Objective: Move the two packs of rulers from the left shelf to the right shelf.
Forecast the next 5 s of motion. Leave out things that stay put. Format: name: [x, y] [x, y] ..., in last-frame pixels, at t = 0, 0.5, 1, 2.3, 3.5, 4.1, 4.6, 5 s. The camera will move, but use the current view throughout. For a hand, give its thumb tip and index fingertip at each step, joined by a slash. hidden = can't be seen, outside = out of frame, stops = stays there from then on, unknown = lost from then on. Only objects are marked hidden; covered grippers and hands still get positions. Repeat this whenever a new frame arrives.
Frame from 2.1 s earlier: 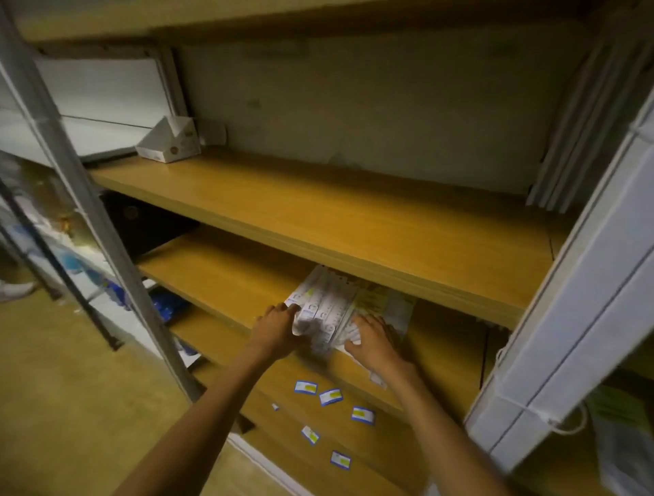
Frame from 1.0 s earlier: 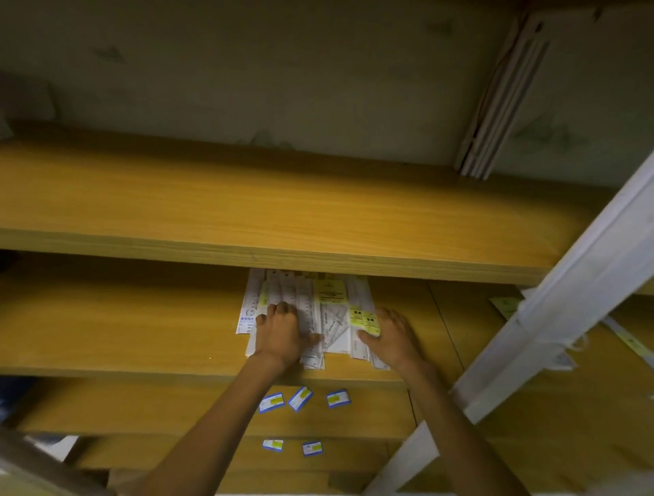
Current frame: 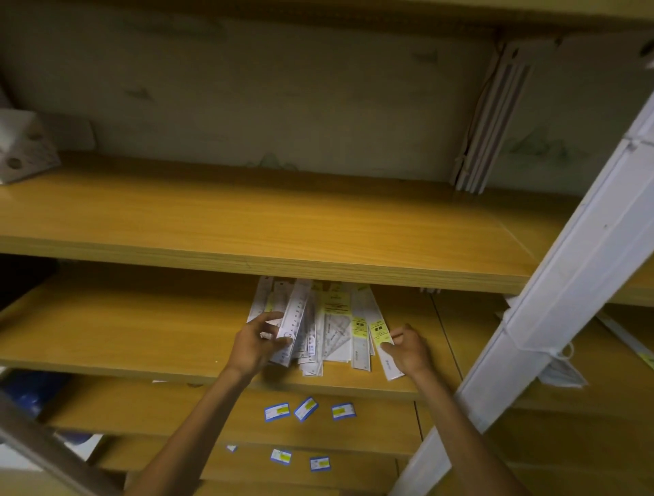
white straight ruler pack: [291, 321] [312, 323] [395, 357] outside outside outside outside outside
long yellow-label ruler pack: [379, 329] [391, 334] [465, 392] outside outside stops
left hand: [290, 342]/[284, 319] [311, 346]/[306, 311] [392, 399]/[385, 353] outside outside outside outside outside
right hand: [382, 347]/[390, 337] [397, 358]/[398, 331] [489, 443]/[488, 403] outside outside outside outside outside

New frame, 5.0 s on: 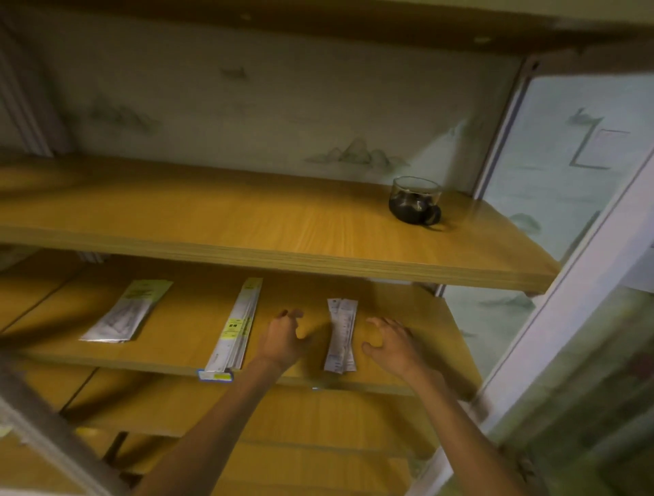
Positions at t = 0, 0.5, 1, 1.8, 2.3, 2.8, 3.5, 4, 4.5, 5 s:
left hand: [313, 335]/[302, 315] [133, 372]/[123, 329] outside outside outside outside outside outside outside outside
right hand: [361, 341]/[367, 316] [200, 359]/[208, 325] outside outside outside outside outside outside outside outside

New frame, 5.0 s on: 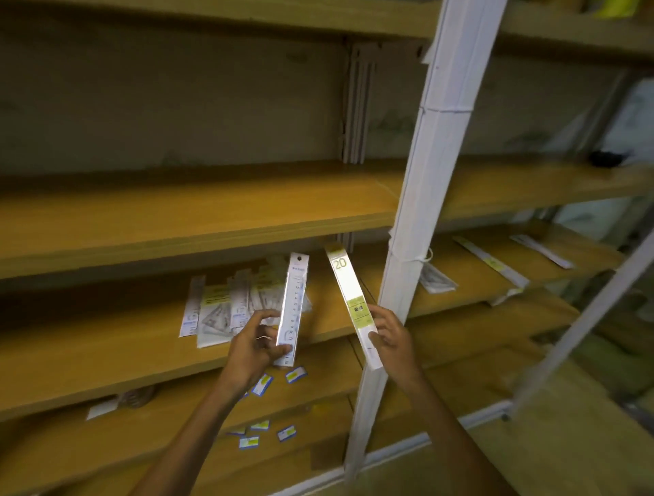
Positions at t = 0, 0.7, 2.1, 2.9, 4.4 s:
white straight ruler pack: [292, 310] [461, 335] [477, 250] [505, 242] [568, 246]
long yellow-label ruler pack: [355, 306] [538, 349] [497, 260] stops
left hand: [290, 352]/[282, 319] [454, 373]/[448, 337] [479, 268]/[468, 247] [503, 259]/[499, 238] [543, 254]/[519, 239]
right hand: [368, 333]/[366, 309] [556, 388]/[560, 365] [518, 266]/[510, 257] [548, 258]/[543, 240] [565, 246]/[551, 231]

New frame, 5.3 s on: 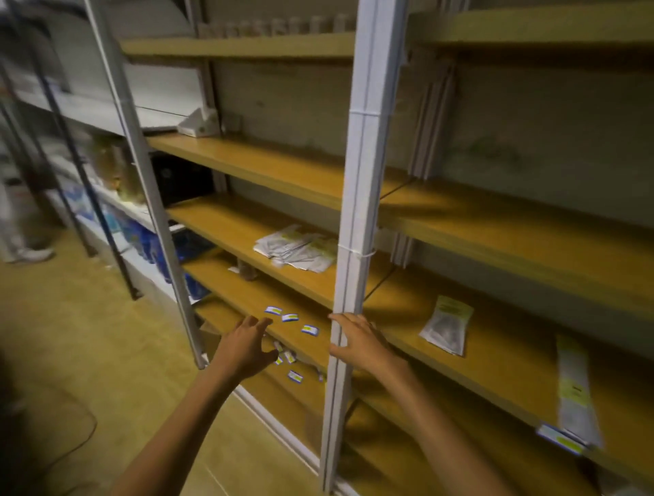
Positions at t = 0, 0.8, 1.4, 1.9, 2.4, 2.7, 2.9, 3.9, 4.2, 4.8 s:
yellow-top triangle ruler pack: hidden [276, 241] [276, 241] [276, 241] [269, 234] [258, 223] [252, 219] [255, 220] [266, 225] [290, 272]
white straight ruler pack: hidden hidden [285, 238] [285, 238] [285, 238] [285, 238] [285, 238] [293, 238] [297, 240] [308, 297]
left hand: [279, 352]/[273, 318] [251, 254]/[250, 237] [269, 244]/[268, 236] [270, 244]/[270, 235] [263, 239]/[261, 230] [250, 230]/[247, 220] [244, 223]/[245, 213] [247, 222]/[252, 210] [256, 231]/[261, 215] [270, 280]/[281, 260]
right hand: [326, 346]/[329, 313] [273, 253]/[281, 238] [279, 243]/[292, 234] [287, 248]/[300, 239] [290, 254]/[303, 243] [285, 254]/[300, 246] [279, 246]/[295, 240] [294, 250]/[300, 241] [292, 257]/[304, 240] [292, 330]/[309, 311]

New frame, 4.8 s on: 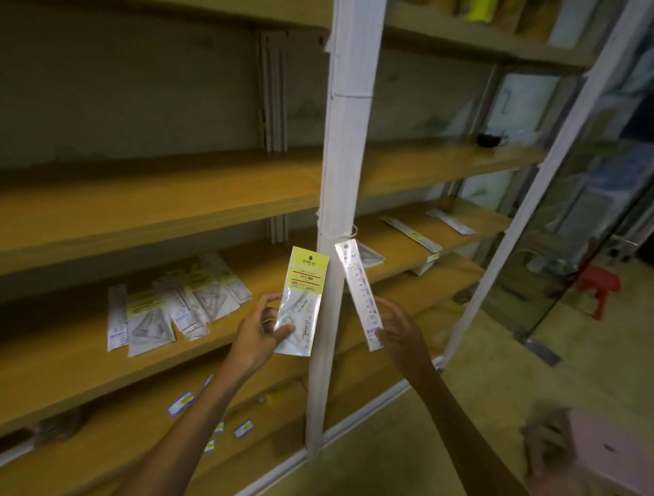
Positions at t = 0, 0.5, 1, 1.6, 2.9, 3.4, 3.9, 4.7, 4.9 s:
yellow-top triangle ruler pack: [301, 301] [394, 281] [388, 243] [358, 245] [361, 250] stops
white straight ruler pack: [360, 295] [451, 281] [435, 236] [403, 221] [466, 215] [455, 221] stops
left hand: [295, 326]/[287, 298] [394, 301]/[384, 276] [390, 256]/[380, 239] [362, 250]/[350, 238] [447, 232]/[434, 216] [448, 233]/[432, 218] [447, 235]/[430, 221] [385, 344]/[348, 329] [352, 391]/[307, 379]
right hand: [374, 329]/[375, 301] [461, 311]/[465, 288] [443, 256]/[445, 242] [412, 230]/[408, 215] [480, 229]/[475, 217] [471, 226]/[466, 216] [467, 219]/[461, 209] [392, 302]/[369, 286] [367, 333]/[338, 317]

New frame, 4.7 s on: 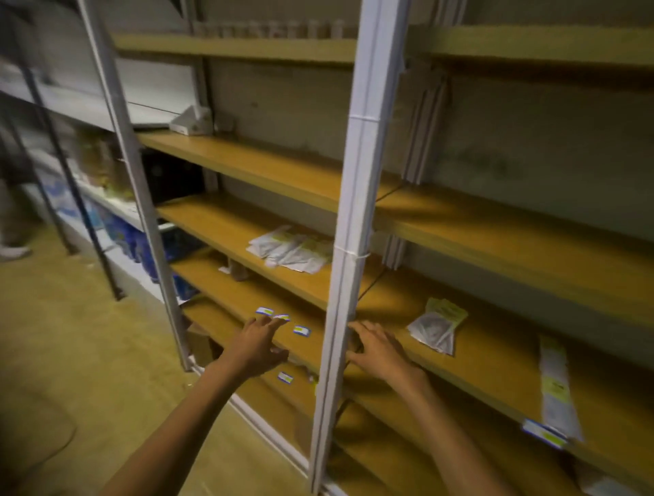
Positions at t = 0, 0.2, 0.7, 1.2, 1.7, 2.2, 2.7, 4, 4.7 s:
yellow-top triangle ruler pack: [278, 245] [278, 245] [278, 245] [278, 245] [278, 245] [268, 242] [268, 231] [278, 244] [325, 324]
yellow-top triangle ruler pack: [311, 255] [311, 255] [311, 255] [311, 255] [311, 255] [311, 255] [308, 256] [311, 266] [386, 397]
left hand: [290, 354]/[287, 318] [235, 340]/[232, 305] [208, 286]/[207, 261] [246, 249]/[247, 234] [258, 247]/[262, 238] [257, 243]/[261, 233] [258, 230]/[260, 218] [259, 250]/[262, 234] [295, 335]/[301, 311]
right hand: [346, 350]/[348, 320] [292, 335]/[294, 307] [259, 285]/[266, 268] [279, 255]/[288, 243] [296, 253]/[306, 247] [299, 260]/[311, 255] [287, 254]/[311, 254] [299, 272]/[307, 261] [359, 424]/[378, 405]

